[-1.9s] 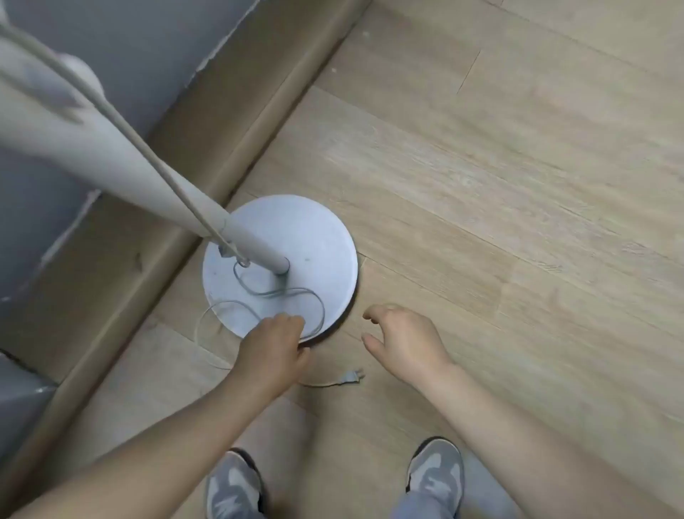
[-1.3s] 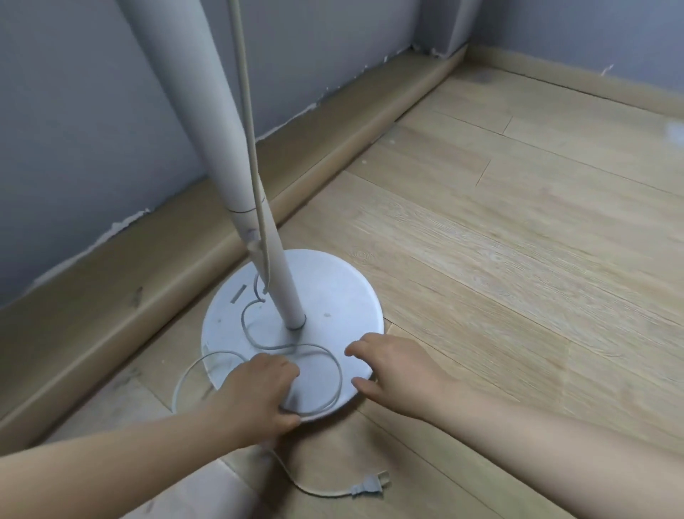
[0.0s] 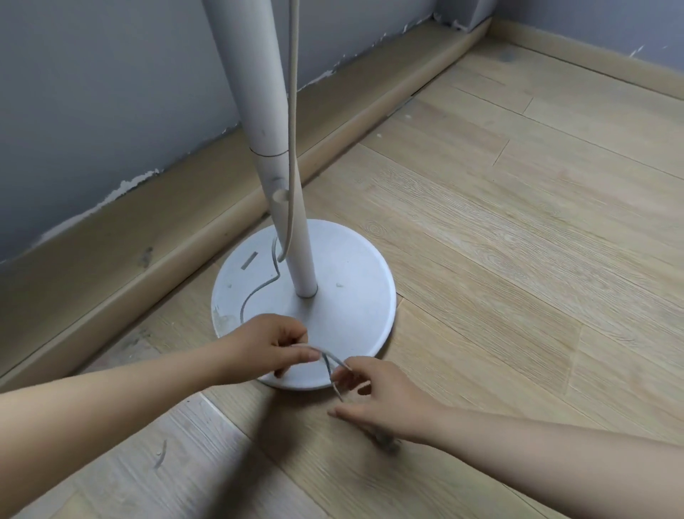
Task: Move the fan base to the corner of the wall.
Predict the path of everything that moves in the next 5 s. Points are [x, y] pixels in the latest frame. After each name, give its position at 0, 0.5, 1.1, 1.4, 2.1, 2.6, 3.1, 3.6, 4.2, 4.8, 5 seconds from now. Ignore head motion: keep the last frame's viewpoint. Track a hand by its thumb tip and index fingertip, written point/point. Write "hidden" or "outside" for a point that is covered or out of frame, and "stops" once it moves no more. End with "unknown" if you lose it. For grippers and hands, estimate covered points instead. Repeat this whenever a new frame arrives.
white pedestal fan: [303, 278] [303, 278] [303, 278] [303, 278] [305, 285] [307, 286] [310, 288] [309, 288] [310, 282] [304, 253] [304, 216]
white power cord with plug: [324, 354] [333, 307] [331, 261] [325, 273] [326, 287] [330, 288] [335, 291] [336, 283] [335, 267] [330, 244] [331, 212]
left hand: [320, 353]/[292, 358] [325, 289]/[309, 317] [246, 255]/[239, 275] [238, 261]/[224, 282] [245, 292]/[223, 306] [251, 295]/[224, 308] [254, 297]/[225, 314] [253, 289]/[232, 304] [253, 283]/[232, 304] [237, 248]/[220, 271] [225, 205]/[206, 237]
right hand: [329, 408]/[332, 381] [333, 348]/[337, 347] [375, 259]/[376, 271] [371, 258]/[361, 279] [355, 265]/[382, 272] [358, 266]/[385, 277] [359, 269]/[378, 282] [352, 267]/[370, 275] [354, 261]/[374, 273] [361, 231]/[377, 243] [366, 196]/[383, 213]

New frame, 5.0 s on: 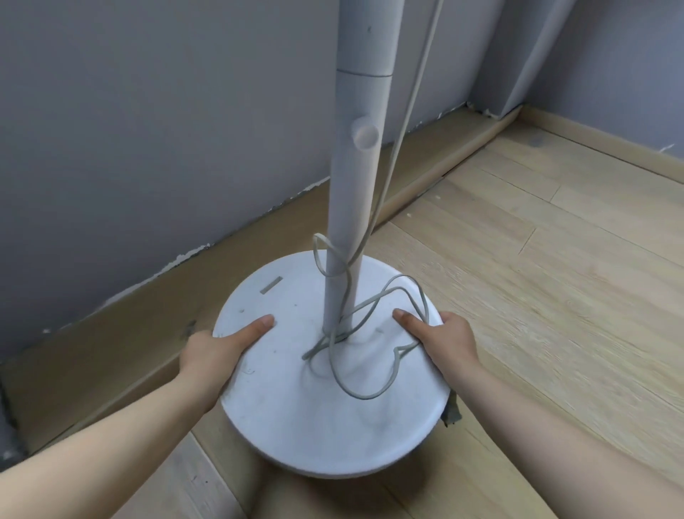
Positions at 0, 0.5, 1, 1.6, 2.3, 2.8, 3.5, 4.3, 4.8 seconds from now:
white pedestal fan: [338, 327] [441, 33] hidden hidden hidden hidden hidden hidden hidden
white power cord with plug: [361, 316] [473, 72] hidden hidden hidden hidden hidden hidden hidden
left hand: [271, 317]/[248, 333] outside/[211, 66] unknown
right hand: [395, 312]/[410, 323] [589, 13]/[591, 104] unknown

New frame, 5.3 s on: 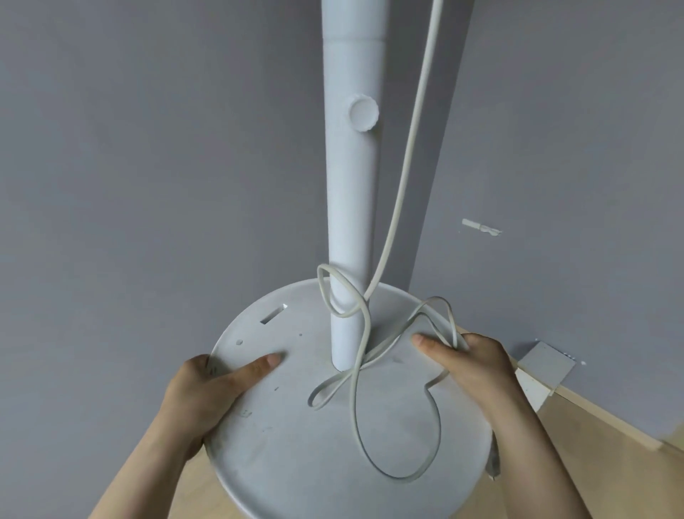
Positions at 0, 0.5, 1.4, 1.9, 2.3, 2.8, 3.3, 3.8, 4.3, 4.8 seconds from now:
white pedestal fan: [346, 361] [433, 282] [450, 219] [484, 205] [495, 203] [484, 191] [468, 186] [468, 185] [471, 194] [466, 210]
white power cord with plug: [369, 353] [446, 280] [463, 225] [497, 207] [507, 208] [496, 193] [473, 188] [468, 185] [467, 194] [462, 210]
left hand: [285, 363]/[256, 368] [399, 276]/[369, 292] [424, 206]/[410, 217] [467, 195]/[446, 207] [480, 194]/[460, 207] [470, 185]/[451, 197] [465, 178]/[444, 192] [471, 183]/[456, 195] [476, 194]/[467, 205] [470, 211]/[463, 223]
right hand: [416, 336]/[430, 354] [479, 267]/[501, 284] [482, 211]/[490, 226] [508, 197]/[518, 206] [513, 195]/[524, 203] [500, 184]/[512, 189] [477, 177]/[482, 184] [467, 174]/[469, 179] [464, 184]/[469, 186] [459, 200]/[463, 202]

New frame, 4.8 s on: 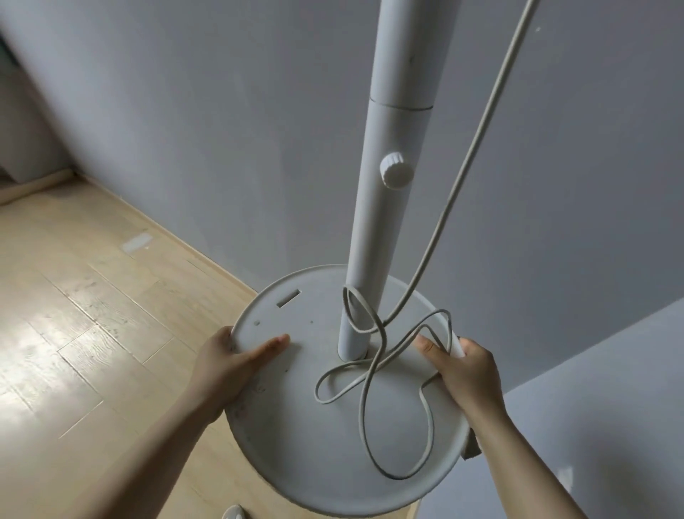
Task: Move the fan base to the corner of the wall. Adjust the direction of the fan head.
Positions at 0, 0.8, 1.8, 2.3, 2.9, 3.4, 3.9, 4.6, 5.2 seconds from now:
white pedestal fan: [353, 353] [323, 371] [323, 409] [325, 406] [330, 402] stops
white power cord with plug: [382, 356] [330, 369] [326, 414] [327, 412] [332, 409] stops
left hand: [291, 339]/[265, 335] [284, 363]/[272, 362] [301, 404]/[290, 403] [304, 400]/[294, 397] [310, 396]/[301, 392] [314, 394]/[304, 391] [313, 391]/[303, 388] [329, 413]/[320, 383] [335, 405]/[329, 388]
right hand: [417, 334]/[445, 365] [361, 359]/[378, 374] [346, 403]/[355, 412] [346, 403]/[352, 408] [350, 400]/[356, 406] [352, 398]/[359, 404] [350, 396]/[359, 405] [353, 397]/[365, 401] [353, 396]/[367, 401]

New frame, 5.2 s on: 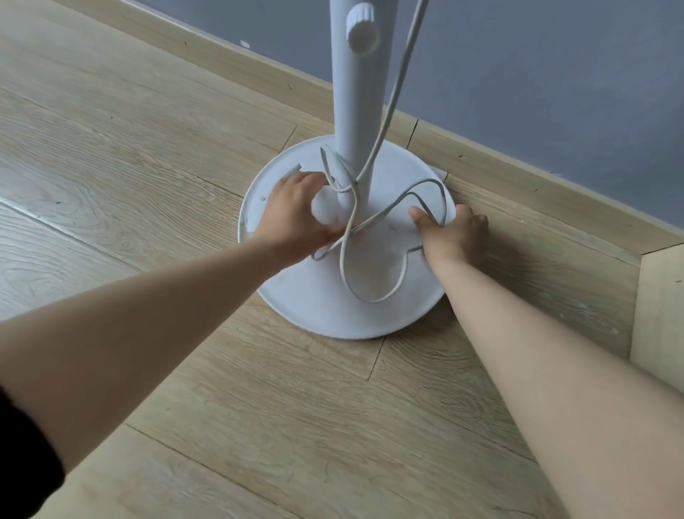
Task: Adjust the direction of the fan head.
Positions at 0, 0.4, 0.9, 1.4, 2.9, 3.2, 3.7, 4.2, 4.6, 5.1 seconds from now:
white pedestal fan: [353, 216] [352, 221] [358, 227] [419, 279] [589, 415] [611, 374] [619, 352] [610, 340] [670, 364] hidden
white power cord with plug: [363, 228] [347, 256] [347, 256] [392, 285] [487, 364] [494, 325] [494, 325] [494, 325] [494, 325] [508, 363]
left hand: [367, 225]/[337, 188] [331, 257]/[290, 187] [335, 268]/[295, 189] [375, 299]/[340, 216] [468, 355]/[433, 266] [500, 344]/[455, 256] [511, 362]/[482, 260] [491, 374]/[490, 260] [480, 368]/[486, 260] [488, 340]/[490, 330]
right hand: [414, 205]/[448, 216] [399, 237]/[423, 213] [401, 240]/[430, 214] [422, 284]/[474, 248] [514, 376]/[558, 360] [514, 364]/[570, 334] [535, 360]/[605, 328] [535, 359]/[606, 327] [535, 361]/[597, 328] [599, 393]/[597, 416]

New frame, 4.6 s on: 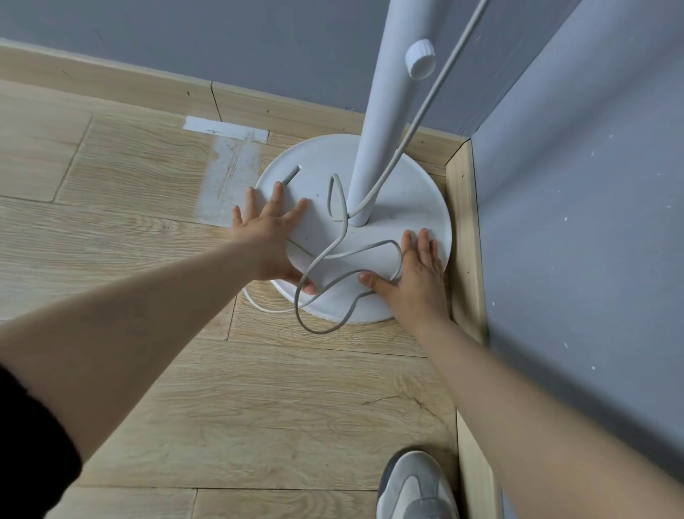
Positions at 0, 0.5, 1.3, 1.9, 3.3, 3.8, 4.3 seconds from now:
white power cord with plug: [333, 253] [312, 273] hidden hidden hidden hidden hidden
left hand: [317, 291]/[305, 198] [279, 256]/[285, 249] unknown
right hand: [362, 270]/[408, 230] [388, 273]/[389, 291] unknown

